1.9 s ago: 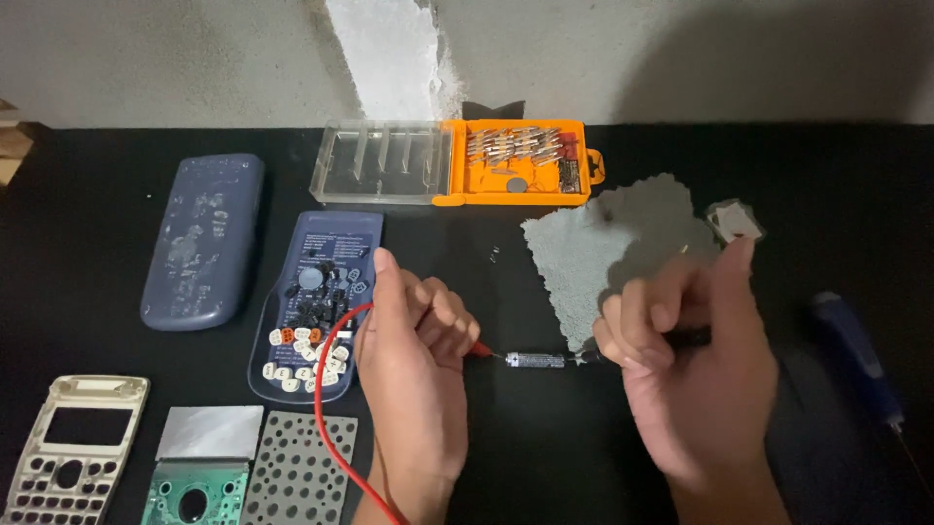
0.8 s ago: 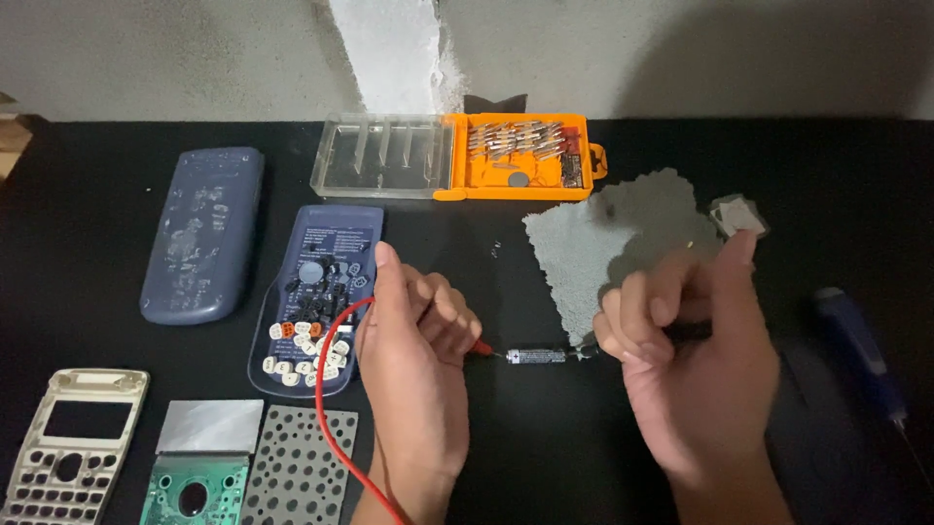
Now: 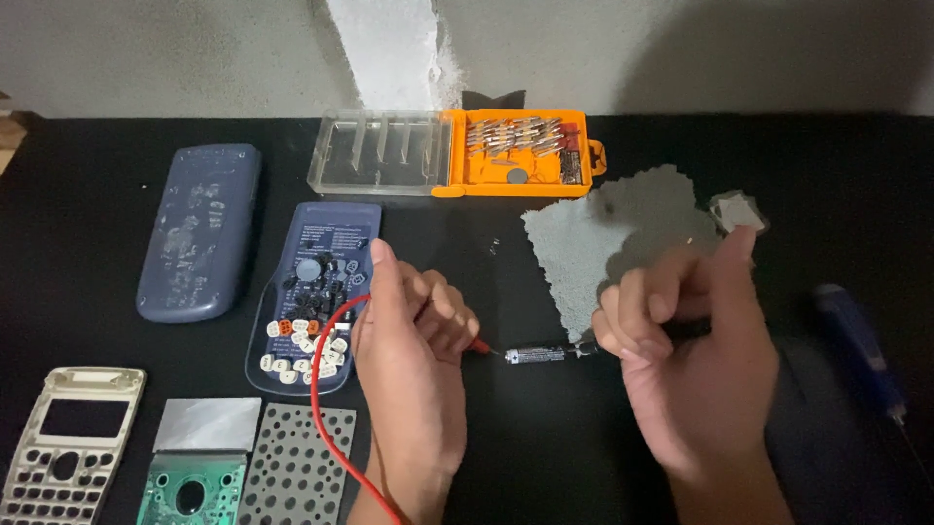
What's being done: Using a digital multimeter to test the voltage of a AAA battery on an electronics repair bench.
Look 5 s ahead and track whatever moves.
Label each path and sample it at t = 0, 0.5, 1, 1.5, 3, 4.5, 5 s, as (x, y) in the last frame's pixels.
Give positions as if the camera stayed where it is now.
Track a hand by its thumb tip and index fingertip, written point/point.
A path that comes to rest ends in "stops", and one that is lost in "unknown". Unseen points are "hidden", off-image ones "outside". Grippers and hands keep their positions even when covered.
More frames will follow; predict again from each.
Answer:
right hand: (742, 234)/(663, 325) (737, 236)/(663, 322) (739, 235)/(661, 321) (739, 232)/(663, 324) (740, 233)/(652, 315) stops

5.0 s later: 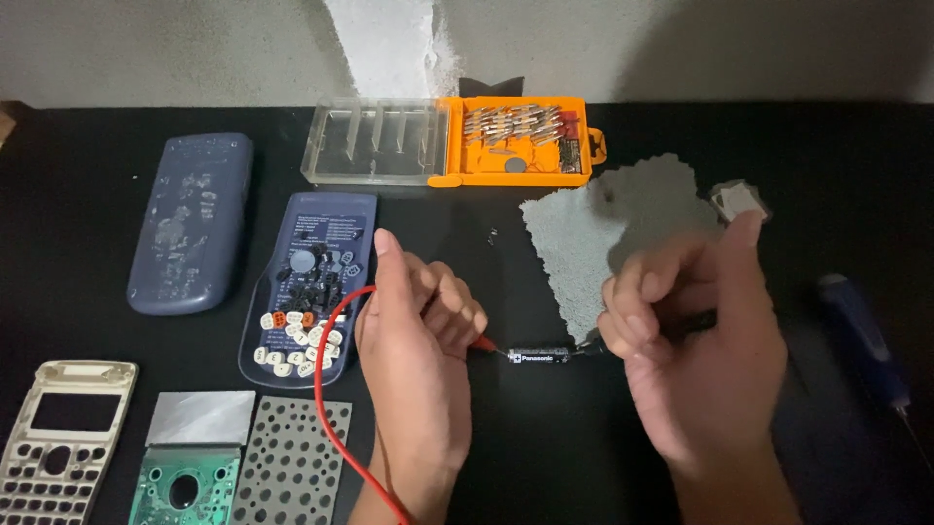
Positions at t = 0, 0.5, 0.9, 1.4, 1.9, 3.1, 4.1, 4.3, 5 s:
red multimeter probe: (473, 338) (474, 339) (454, 327) (450, 322) stops
left hand: (383, 240)/(433, 294) (382, 243)/(428, 302) (371, 242)/(428, 307) (366, 246)/(453, 253) (362, 248)/(452, 238) (361, 249)/(451, 238) stops
right hand: (748, 222)/(657, 304) (748, 222)/(658, 301) (749, 222)/(639, 278) (761, 219)/(629, 239) stops

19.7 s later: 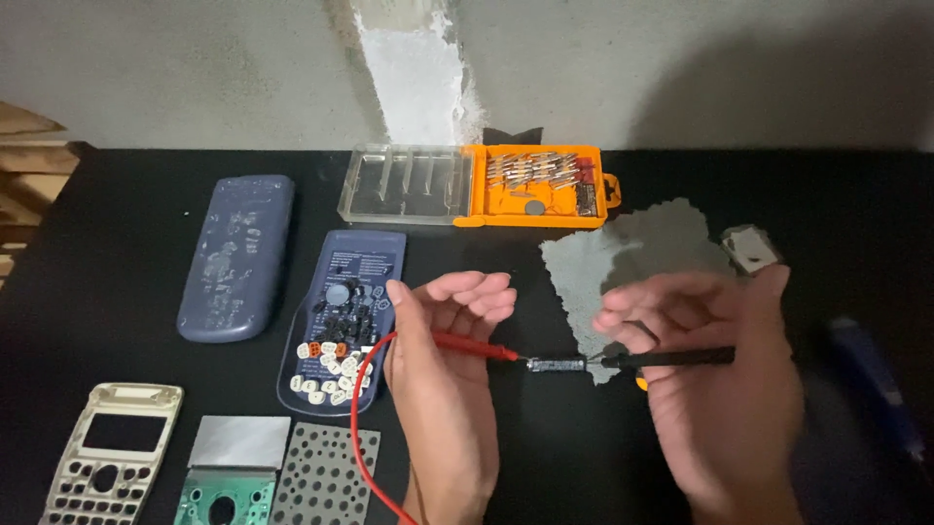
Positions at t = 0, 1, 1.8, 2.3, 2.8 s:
red multimeter probe: (476, 346) outside outside outside outside
left hand: (389, 290)/(480, 274) outside outside outside outside

